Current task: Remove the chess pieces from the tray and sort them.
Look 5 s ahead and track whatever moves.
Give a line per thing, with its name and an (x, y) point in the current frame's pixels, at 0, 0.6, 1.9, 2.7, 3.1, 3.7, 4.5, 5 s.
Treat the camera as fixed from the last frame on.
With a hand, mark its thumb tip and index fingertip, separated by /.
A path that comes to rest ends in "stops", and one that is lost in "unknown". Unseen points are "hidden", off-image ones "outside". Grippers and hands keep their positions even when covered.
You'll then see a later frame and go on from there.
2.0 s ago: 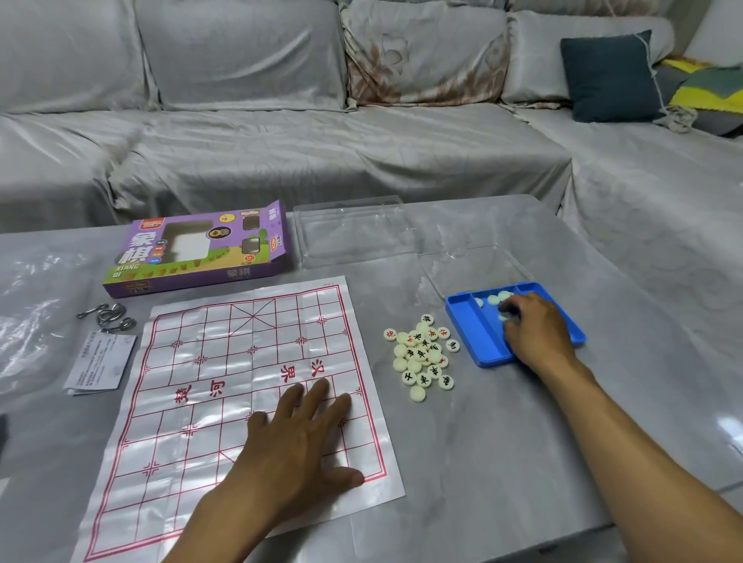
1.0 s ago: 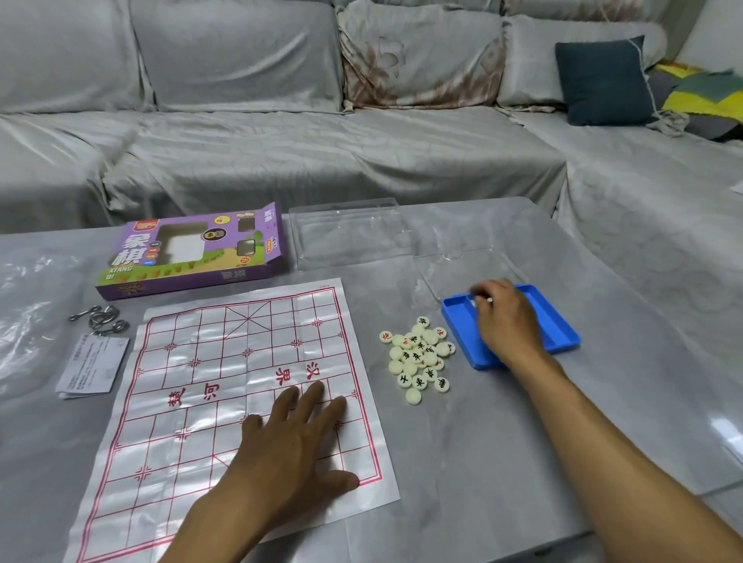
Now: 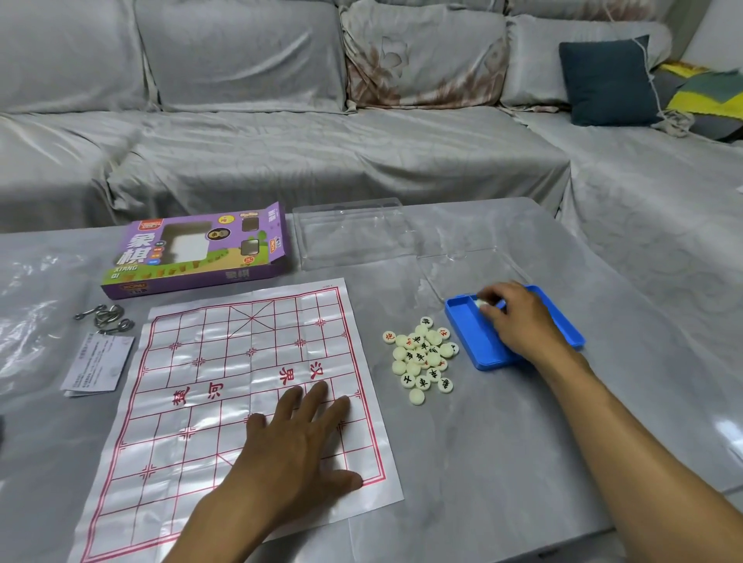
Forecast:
blue plastic tray with clear lid: (513, 327) (513, 327) (513, 327) (506, 329) (533, 323) (548, 290) (542, 293) (542, 293)
right hand: (481, 300)/(477, 297) (491, 308)/(474, 303) (507, 312)/(506, 299) (471, 325)/(470, 327) (504, 336)/(510, 329) (510, 309)/(532, 294) (367, 326)/(405, 282) (437, 341)/(441, 329)

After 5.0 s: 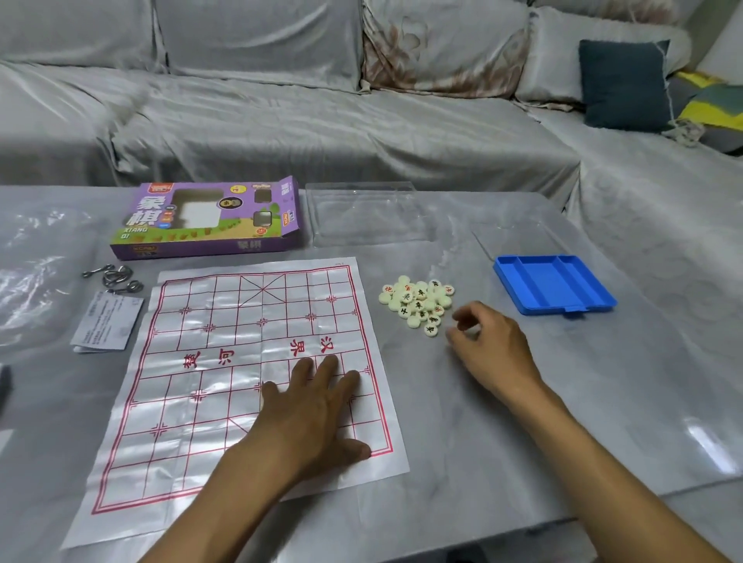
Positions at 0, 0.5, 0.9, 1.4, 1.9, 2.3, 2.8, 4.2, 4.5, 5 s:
round chess piece, black character: (432, 330) (434, 355) (431, 379) (414, 402) (414, 402) (413, 401) (438, 394) stops
round chess piece, black character: hidden hidden (435, 318) (426, 329) (420, 335) (417, 382) stops
round chess piece, black character: hidden hidden hidden hidden hidden hidden hidden hidden (427, 320) (423, 369)
right hand: (450, 324)/(453, 312) (418, 358)/(421, 346) (423, 387)/(417, 370) (449, 333)/(434, 328) (416, 337)/(420, 329) (405, 412)/(399, 373) (423, 332)/(413, 315) (423, 320)/(423, 307) (418, 319)/(422, 312) (432, 333)/(420, 329)

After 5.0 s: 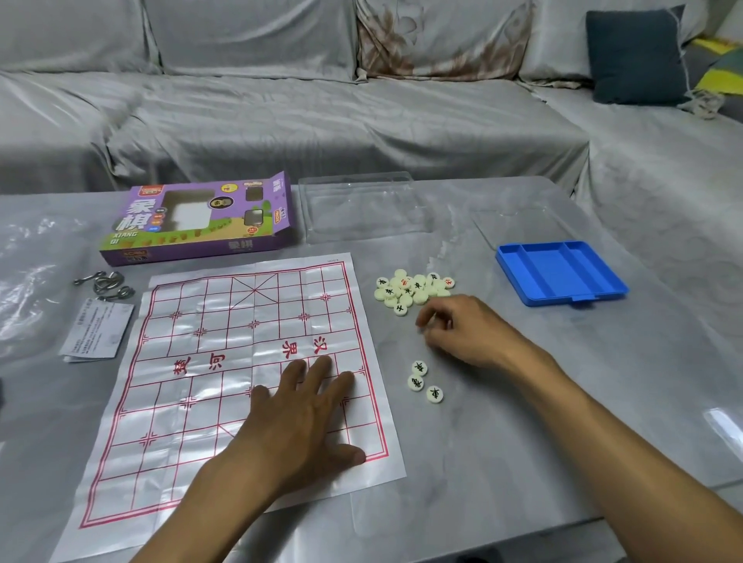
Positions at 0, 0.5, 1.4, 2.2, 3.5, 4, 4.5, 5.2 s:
round chess piece, black character: (401, 309) (398, 312) (432, 380) stops
round chess piece, red character: hidden hidden hidden hidden (441, 318) (431, 342) hidden hidden
right hand: (428, 330)/(416, 326) (396, 317)/(398, 312) (430, 317)/(434, 317) (446, 291)/(449, 296) (439, 305)/(442, 317) (423, 347)/(430, 340) (443, 308)/(446, 292) (440, 302)/(429, 281)

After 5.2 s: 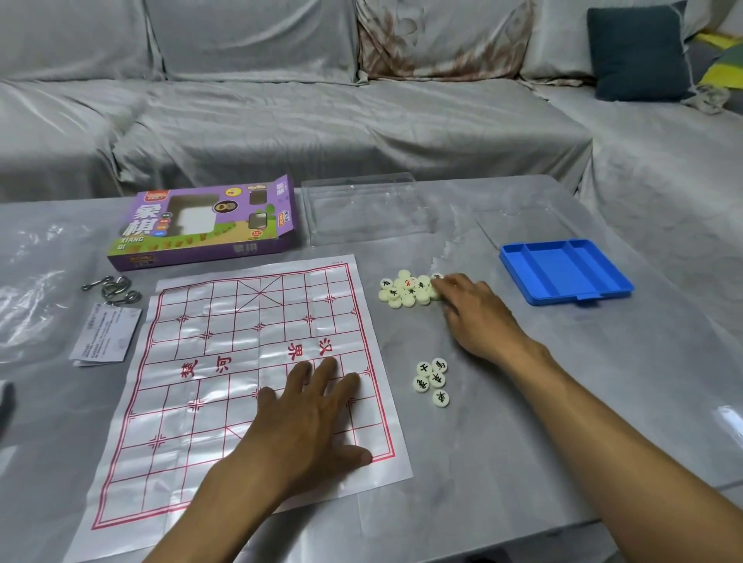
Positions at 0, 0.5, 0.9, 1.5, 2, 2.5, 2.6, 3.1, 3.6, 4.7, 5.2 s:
round chess piece, black character: hidden (438, 313) (439, 315) (427, 367) stops
round chess piece, black character: hidden hidden hidden (449, 305) (455, 312) (438, 362) stops
round chess piece, black character: hidden hidden hidden (438, 300) (438, 300) (437, 299) (439, 308) (424, 355) stops
right hand: (444, 303)/(432, 281) (440, 309)/(434, 312) (442, 309)/(439, 311) (445, 306)/(442, 298) (460, 302)/(453, 306) (439, 309)/(434, 293) (438, 311)/(433, 301) (433, 312)/(421, 281) (426, 294)/(428, 297) (424, 301)/(428, 303) (500, 338)/(498, 333)

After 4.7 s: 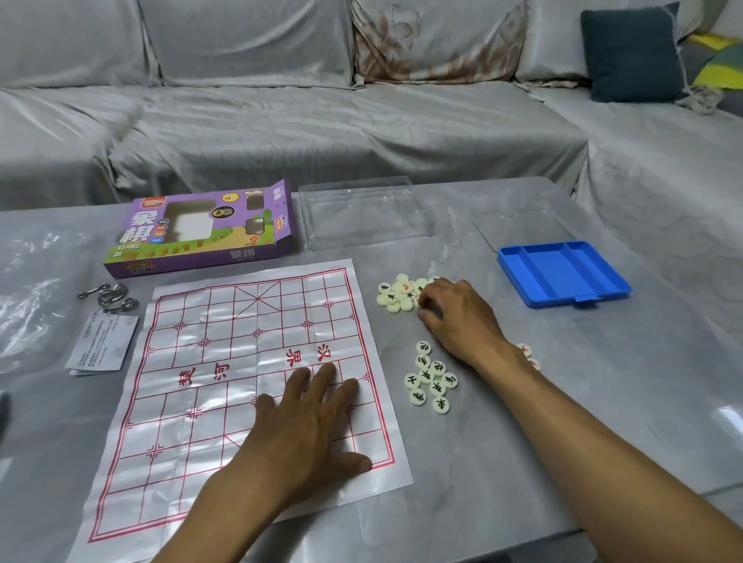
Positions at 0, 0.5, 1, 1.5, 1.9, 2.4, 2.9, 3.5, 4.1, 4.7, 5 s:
round chess piece, red character: hidden hidden (405, 304) (428, 318) (485, 340) hidden hidden hidden hidden hidden hidden
round chess piece, black character: hidden hidden hidden hidden hidden (420, 303) (419, 302) (428, 347) stops
right hand: (422, 305)/(426, 307) (499, 342)/(496, 337) (398, 304)/(413, 299) (427, 313)/(441, 317) (480, 333)/(480, 331) (436, 299)/(426, 297) (419, 300)/(419, 299) (433, 315)/(424, 316) (439, 302)/(421, 297) (414, 304)/(392, 286) (396, 303)/(390, 293)

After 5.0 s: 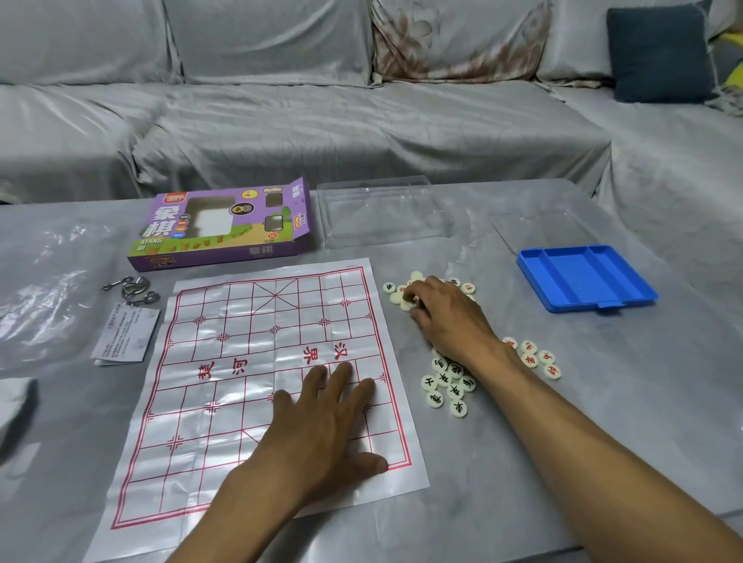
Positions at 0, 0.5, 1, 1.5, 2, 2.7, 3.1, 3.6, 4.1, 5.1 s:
round chess piece, black character: (454, 283) (454, 283) (453, 283) (453, 283) (470, 334) stops
round chess piece, red character: hidden hidden hidden hidden hidden (443, 302) (460, 313) (482, 327) stops
round chess piece, black character: hidden hidden hidden (435, 293) (435, 293) (435, 293) (433, 298) (460, 302) (464, 305) (459, 312)
right hand: (414, 303)/(408, 294) (441, 307)/(430, 310) (450, 305)/(432, 296) (474, 300)/(450, 267) (471, 295)/(444, 280) (453, 289)/(449, 291) (451, 302)/(427, 298) (496, 300)/(466, 308) (470, 301)/(452, 298) (496, 297)/(469, 296)

